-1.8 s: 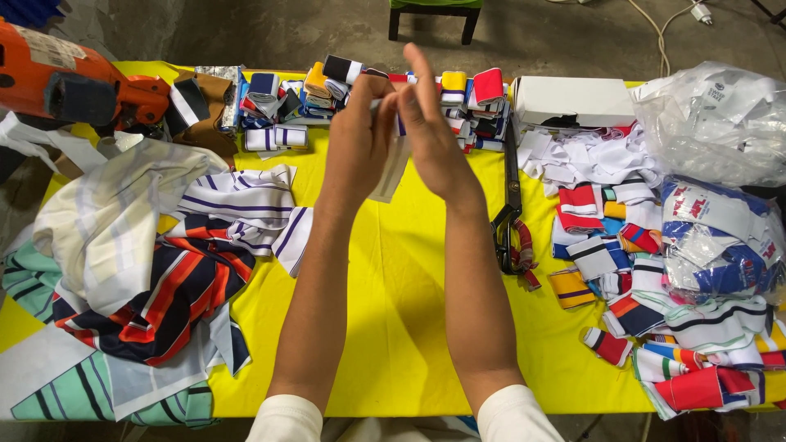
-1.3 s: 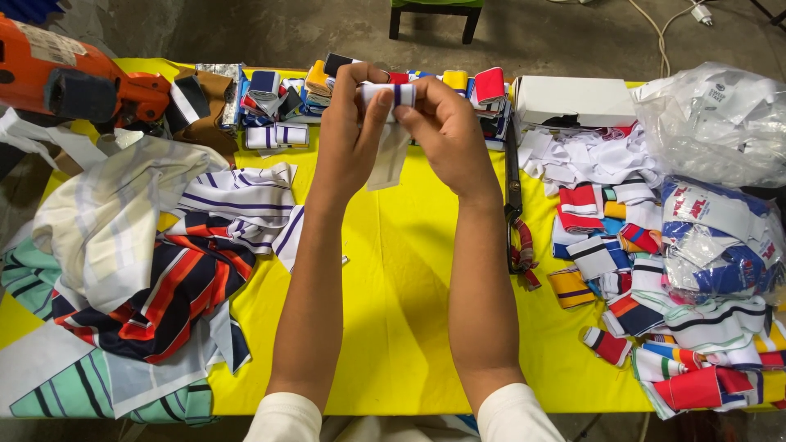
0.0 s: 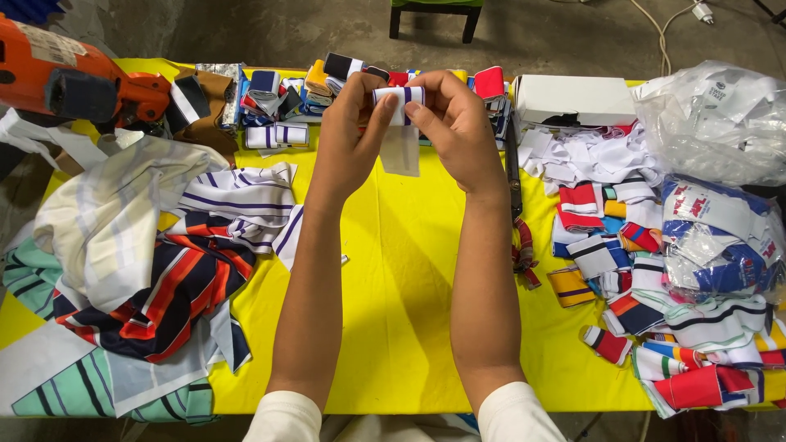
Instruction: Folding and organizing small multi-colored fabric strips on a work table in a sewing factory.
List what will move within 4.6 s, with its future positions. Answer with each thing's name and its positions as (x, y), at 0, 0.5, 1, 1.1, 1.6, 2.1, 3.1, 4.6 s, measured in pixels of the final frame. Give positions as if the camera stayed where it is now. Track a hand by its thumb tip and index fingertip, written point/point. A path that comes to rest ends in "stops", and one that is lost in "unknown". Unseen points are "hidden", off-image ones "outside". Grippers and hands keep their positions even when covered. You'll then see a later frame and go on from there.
white fabric strip with purple stripes: (399, 108) (406, 114) (381, 94) (366, 93) (239, 99) (386, 129) (396, 180) (393, 181)
left hand: (394, 98)/(388, 103) (412, 98)/(409, 95) (373, 83)/(369, 82) (357, 79)/(355, 80) (205, 90)/(216, 92) (382, 109)/(381, 112) (391, 176)/(395, 165) (387, 175)/(391, 169)
right hand: (408, 103)/(406, 89) (430, 81)/(417, 57) (384, 111)/(377, 102) (367, 119)/(362, 116) (313, 197)/(314, 209) (410, 104)/(390, 126) (399, 180)/(395, 171) (392, 182)/(389, 177)

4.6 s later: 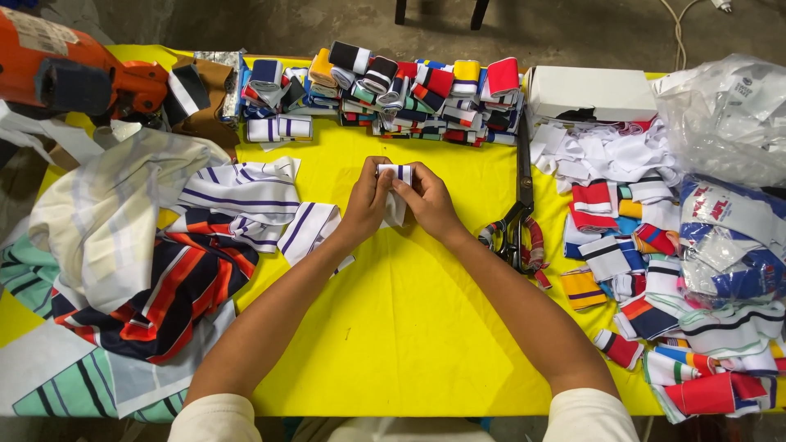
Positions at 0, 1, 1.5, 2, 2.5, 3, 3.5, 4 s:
left hand: (390, 175)/(394, 169) (384, 179)/(396, 164) (389, 171)/(400, 161) (389, 174)/(393, 160) (377, 165)/(393, 161) (403, 184)/(406, 174) (394, 179)/(397, 171) (397, 181)/(400, 169)
right hand: (394, 183)/(392, 177) (418, 170)/(408, 165) (411, 177)/(412, 168) (401, 181)/(398, 171) (422, 177)/(411, 164) (412, 174)/(408, 161) (400, 178)/(399, 171) (408, 175)/(406, 170)

